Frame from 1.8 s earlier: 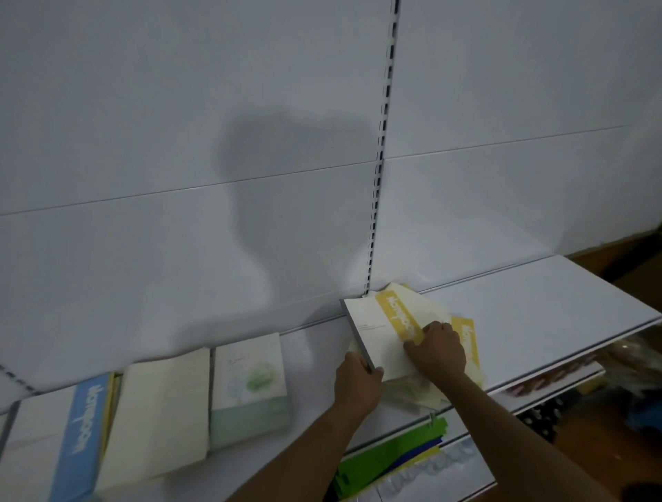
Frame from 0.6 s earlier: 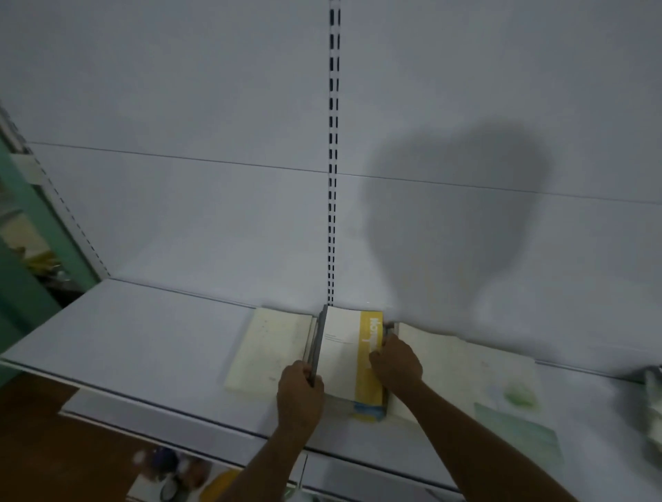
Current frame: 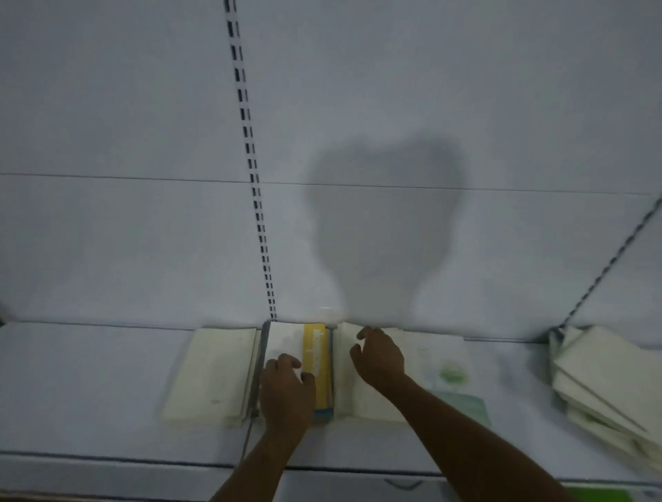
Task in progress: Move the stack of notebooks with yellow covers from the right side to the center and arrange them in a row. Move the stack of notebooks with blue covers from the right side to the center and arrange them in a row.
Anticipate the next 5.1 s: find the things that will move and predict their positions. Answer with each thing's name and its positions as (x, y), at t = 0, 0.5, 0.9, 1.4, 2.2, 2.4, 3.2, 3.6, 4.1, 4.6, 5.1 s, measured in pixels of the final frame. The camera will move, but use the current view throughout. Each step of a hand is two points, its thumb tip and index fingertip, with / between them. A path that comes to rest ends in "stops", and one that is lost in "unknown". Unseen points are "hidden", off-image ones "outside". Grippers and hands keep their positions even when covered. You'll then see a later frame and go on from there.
cream notebook: (615, 375) (615, 375) (573, 369) (571, 376) (370, 328) (295, 335) (230, 368) (213, 365) stops
cream notebook: hidden hidden hidden hidden (606, 377) (606, 377) (606, 377) (606, 377) (606, 377) (600, 380) (569, 372)
left hand: (306, 374)/(299, 366) (526, 373)/(516, 364) (603, 378)/(578, 359) (605, 390)/(564, 360) (346, 360)/(337, 348) (254, 375)/(241, 368) (185, 397)/(161, 398) (289, 346)/(280, 344) (526, 373)/(510, 365) (585, 386)/(560, 376) (537, 390)/(529, 379)
right hand: (355, 342)/(360, 333) (588, 354)/(590, 350) outside (644, 392)/outside (406, 331)/(416, 322) (316, 336)/(325, 322) (231, 361)/(236, 369) (327, 326)/(328, 323) (598, 364)/(598, 364) (642, 394)/outside (604, 369)/(616, 379)

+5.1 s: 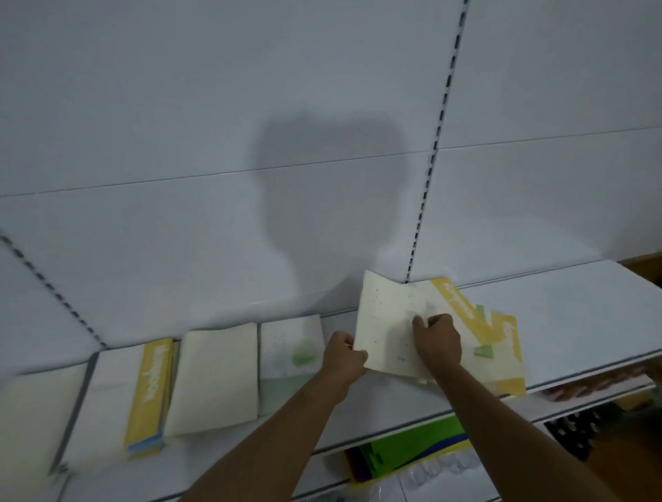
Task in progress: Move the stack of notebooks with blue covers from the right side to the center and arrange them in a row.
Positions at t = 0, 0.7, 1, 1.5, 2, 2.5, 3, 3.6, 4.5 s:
cream notebook: (398, 326) (93, 371) (20, 423) (25, 425) stops
white notebook with yellow stripe: (457, 307) (457, 307) (457, 307) (457, 307) (457, 307) (457, 307) (438, 316) (432, 333) (245, 345)
left hand: (362, 353)/(355, 344) (7, 434)/outside outside outside (181, 352)/(180, 352) (405, 346)/(398, 336) (436, 347)/(422, 340) (423, 372)/(415, 366) (188, 392)/(188, 373)
right hand: (417, 317)/(430, 323) (102, 357)/(126, 335) (7, 400)/(45, 373) (11, 404)/(24, 394) (234, 325)/(237, 328) (452, 322)/(460, 316) (441, 343)/(465, 328) (457, 345)/(479, 343) (262, 349)/(269, 353)

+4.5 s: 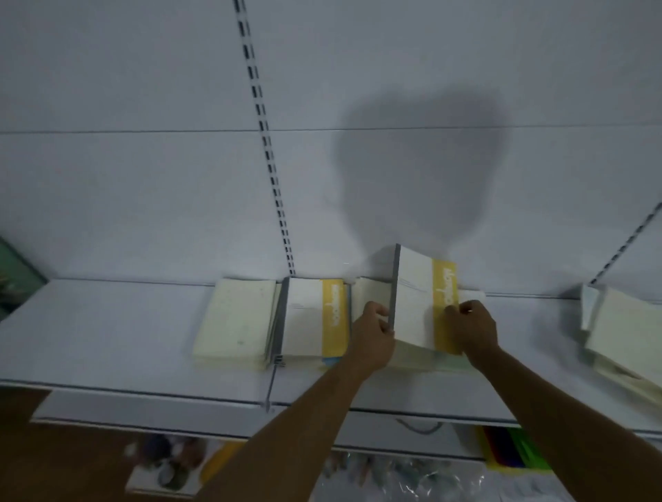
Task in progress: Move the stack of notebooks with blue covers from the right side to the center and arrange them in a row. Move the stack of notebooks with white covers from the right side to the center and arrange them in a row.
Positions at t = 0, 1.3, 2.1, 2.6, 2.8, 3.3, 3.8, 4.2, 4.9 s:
white notebook with yellow stripe: (425, 301) (312, 317) stops
cream notebook: (629, 333) (629, 333) (651, 341) (630, 347) (576, 325) (390, 293) (249, 308) (241, 318) (230, 318)
left hand: (388, 328)/(386, 312) (368, 323)/(365, 319) (612, 347)/(583, 337) (586, 360)/(578, 356) (538, 344)/(537, 339) (355, 317)/(351, 312) (203, 337)/(197, 334) (194, 343)/(184, 340) (390, 294)/(382, 289)
right hand: (448, 309)/(451, 315) (421, 298)/(421, 300) outside outside (627, 314)/(619, 322) (424, 276)/(435, 269) (266, 288)/(270, 278) (253, 302)/(261, 295) (425, 266)/(427, 264)

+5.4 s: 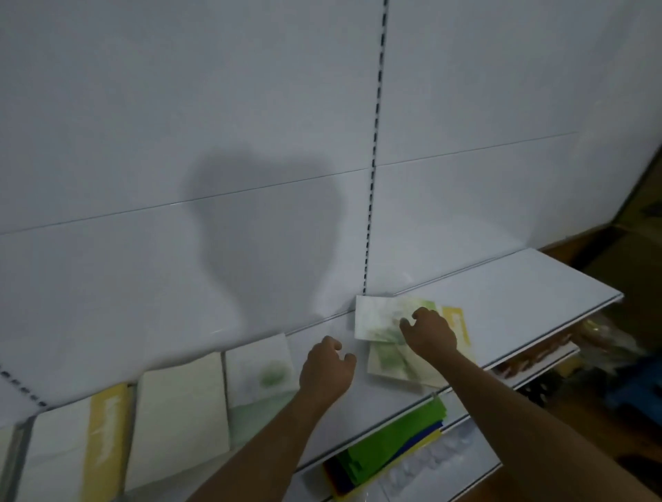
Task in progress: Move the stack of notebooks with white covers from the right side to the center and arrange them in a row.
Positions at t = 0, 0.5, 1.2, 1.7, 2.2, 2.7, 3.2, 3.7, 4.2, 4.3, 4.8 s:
green landscape notebook: (393, 318) (396, 322) (355, 338) (265, 357) (269, 380) (267, 379) stops
cream notebook: (426, 367) (426, 367) (426, 367) (426, 367) (426, 367) (426, 367) (426, 367) (419, 336) (366, 330) (326, 333) (38, 436)
left hand: (350, 350)/(338, 342) (373, 337)/(363, 332) (332, 344)/(333, 345) (253, 388)/(247, 385) (280, 418)/(284, 424) (286, 428)/(294, 436) (349, 358)/(349, 367) (418, 360)/(400, 362) (339, 363)/(332, 357) (299, 374)/(292, 366) outside
right hand: (403, 316)/(414, 315) (421, 336)/(445, 334) (397, 333)/(397, 327) (297, 330)/(305, 318) (281, 339)/(287, 330) (293, 359)/(295, 347) (382, 315)/(383, 312) (442, 341)/(461, 341) (390, 324)/(388, 324) (352, 325)/(353, 329) (66, 417)/(72, 400)

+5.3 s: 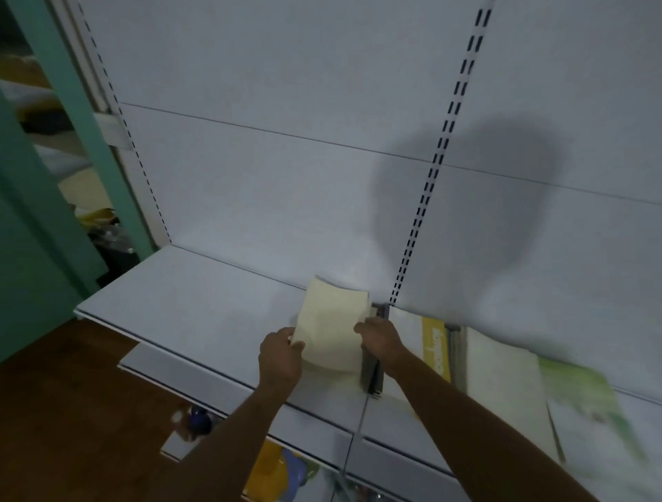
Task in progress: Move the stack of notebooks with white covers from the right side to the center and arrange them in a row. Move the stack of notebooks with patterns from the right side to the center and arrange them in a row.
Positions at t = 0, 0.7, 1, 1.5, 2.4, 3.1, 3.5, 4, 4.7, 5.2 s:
green landscape notebook: outside outside outside outside outside (598, 418) (591, 418) (596, 428) stops
cream notebook: hidden hidden outside outside outside outside outside outside outside (609, 385)
left hand: (300, 342)/(295, 333) (391, 324)/(376, 318) (598, 406)/(562, 370) outside outside (611, 462)/(578, 426) (600, 460)/(582, 422) outside outside (603, 418)/(588, 399)
right hand: (354, 327)/(363, 323) (440, 324)/(440, 315) (606, 370)/(614, 357) outside outside (646, 443)/outside (643, 438)/(653, 435) outside outside outside

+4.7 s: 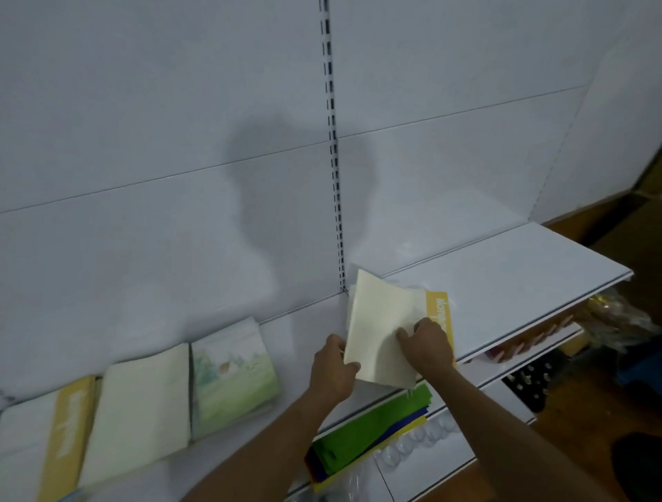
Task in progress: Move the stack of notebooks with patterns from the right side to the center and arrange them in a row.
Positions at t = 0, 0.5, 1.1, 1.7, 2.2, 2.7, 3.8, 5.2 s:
cream notebook: (384, 330) (208, 342) outside outside outside outside outside hidden
white notebook with green band: hidden (376, 319) (376, 319) (376, 319) (376, 319) (376, 319) (294, 328) (225, 374)
left hand: (355, 361)/(345, 350) (159, 396)/(140, 390) outside outside (112, 394)/(109, 385) (337, 365)/(324, 352) (264, 377)/(260, 360) (327, 357)/(321, 350)
right hand: (400, 327)/(416, 330) (225, 324)/(237, 315) outside outside (171, 358)/(185, 337) (389, 339)/(403, 328) (312, 319)/(317, 320) (380, 320)/(387, 315)

